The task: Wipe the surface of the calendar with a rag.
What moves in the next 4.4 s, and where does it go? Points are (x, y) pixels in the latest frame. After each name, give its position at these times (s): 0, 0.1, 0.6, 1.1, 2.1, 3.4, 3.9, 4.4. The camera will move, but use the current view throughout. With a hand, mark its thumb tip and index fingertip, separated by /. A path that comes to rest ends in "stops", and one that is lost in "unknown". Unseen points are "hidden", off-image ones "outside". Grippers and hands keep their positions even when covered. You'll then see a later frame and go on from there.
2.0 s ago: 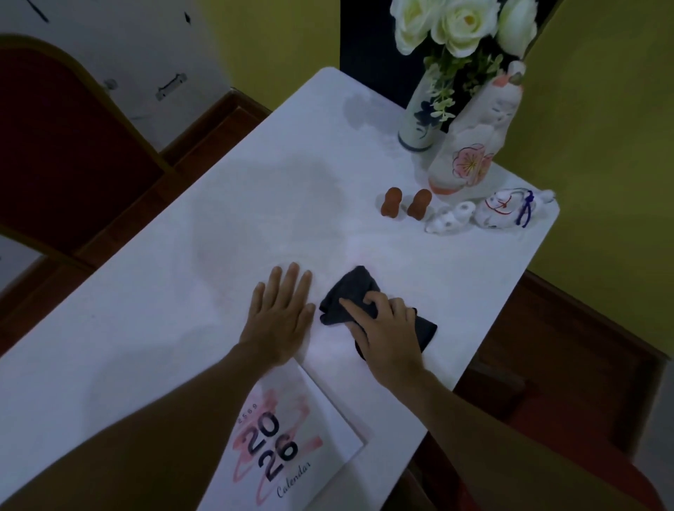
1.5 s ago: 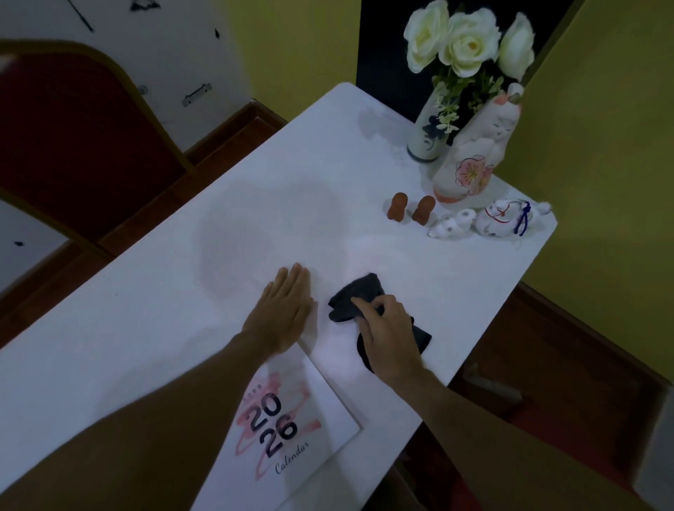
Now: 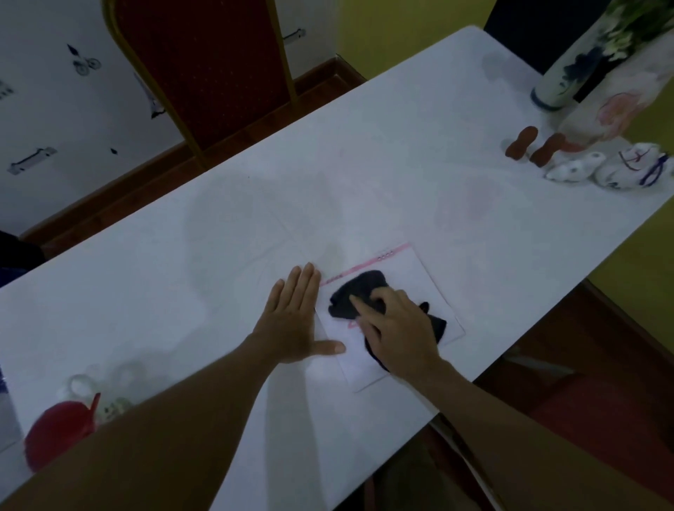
dark gray rag: (381, 314) (407, 301) (384, 297) (378, 320) (397, 326) (389, 298) (379, 309) (369, 343)
left hand: (347, 346)/(314, 270) (346, 348)/(314, 270) (344, 353)/(312, 268) (344, 352)/(306, 267) (346, 354)/(307, 267) (341, 338)/(310, 267) (310, 290)/(314, 259) (310, 289)/(315, 259)
right hand: (367, 316)/(360, 295) (388, 297)/(385, 277) (366, 292)/(363, 270) (368, 325)/(352, 306) (392, 337)/(382, 301) (381, 305)/(373, 278) (369, 319)/(355, 294) (362, 354)/(341, 337)

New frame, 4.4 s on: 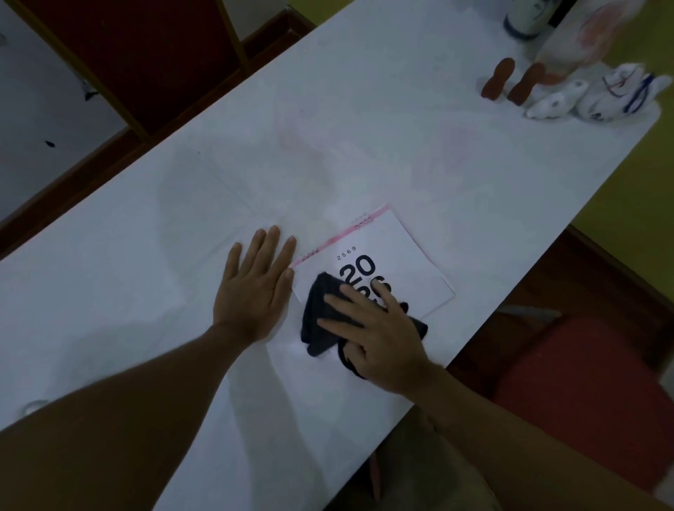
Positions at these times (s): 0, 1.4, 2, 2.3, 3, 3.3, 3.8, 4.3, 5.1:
dark gray rag: (356, 319) (347, 292) (397, 258) (378, 279) (365, 295) (354, 297) (375, 269) (362, 282) (408, 275)
right hand: (350, 332)/(326, 317) (335, 302)/(316, 281) (390, 267)/(383, 237) (370, 289)/(356, 263) (357, 299)/(340, 278) (346, 309)/(326, 286) (366, 278)/(351, 255) (349, 291)/(335, 268) (393, 282)/(381, 255)

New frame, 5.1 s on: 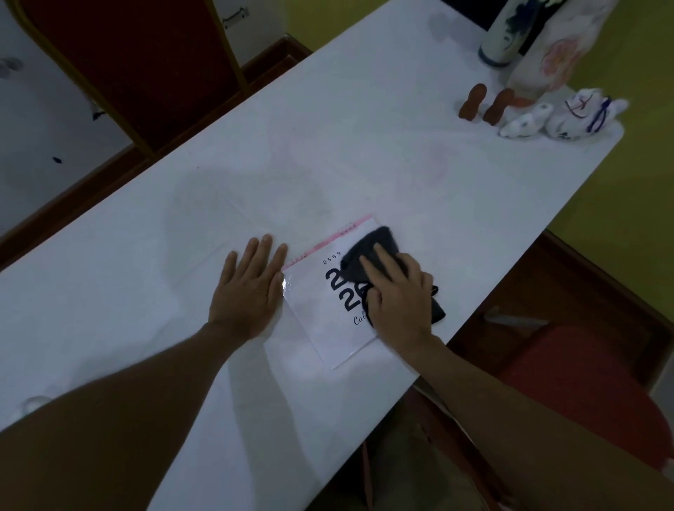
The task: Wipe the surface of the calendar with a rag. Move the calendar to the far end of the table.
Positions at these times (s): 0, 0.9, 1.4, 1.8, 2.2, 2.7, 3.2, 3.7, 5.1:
dark gray rag: (389, 278) (410, 255) (441, 213) (441, 212) (453, 206) (458, 210) stops
white 2026 desk calendar: (356, 289) (356, 289) (356, 289) (356, 289) (356, 289) (348, 287) (356, 269) (381, 225) (401, 163)
left hand: (277, 275)/(279, 246) (384, 231)/(379, 230) (424, 192)/(426, 165) (422, 193)/(424, 166) (379, 214)/(370, 183) (316, 296)/(268, 268) (316, 271)/(280, 244) (341, 207)/(319, 170) (357, 169)/(349, 118)
right hand: (377, 286)/(366, 261) (418, 261)/(421, 235) (454, 217)/(457, 188) (452, 217)/(456, 189) (427, 229)/(425, 209) (384, 283)/(401, 260) (397, 279)/(417, 256) (432, 243)/(452, 235) (457, 186)/(468, 160)

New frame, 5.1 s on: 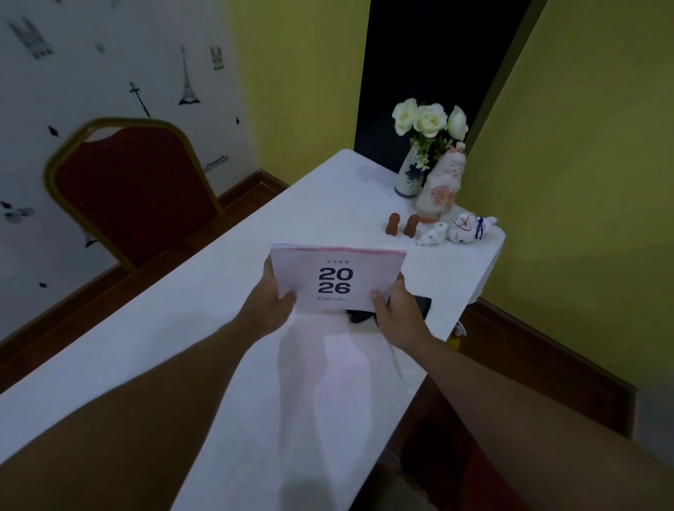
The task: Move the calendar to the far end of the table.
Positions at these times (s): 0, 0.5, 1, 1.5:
white 2026 desk calendar: (335, 280) (357, 196) (366, 178) (370, 187)
left hand: (303, 288)/(295, 255) (322, 210)/(317, 181) (338, 193)/(330, 169) (344, 197)/(334, 188)
right hand: (377, 292)/(383, 273) (392, 204)/(394, 194) (396, 186)/(398, 182) (401, 192)/(405, 193)

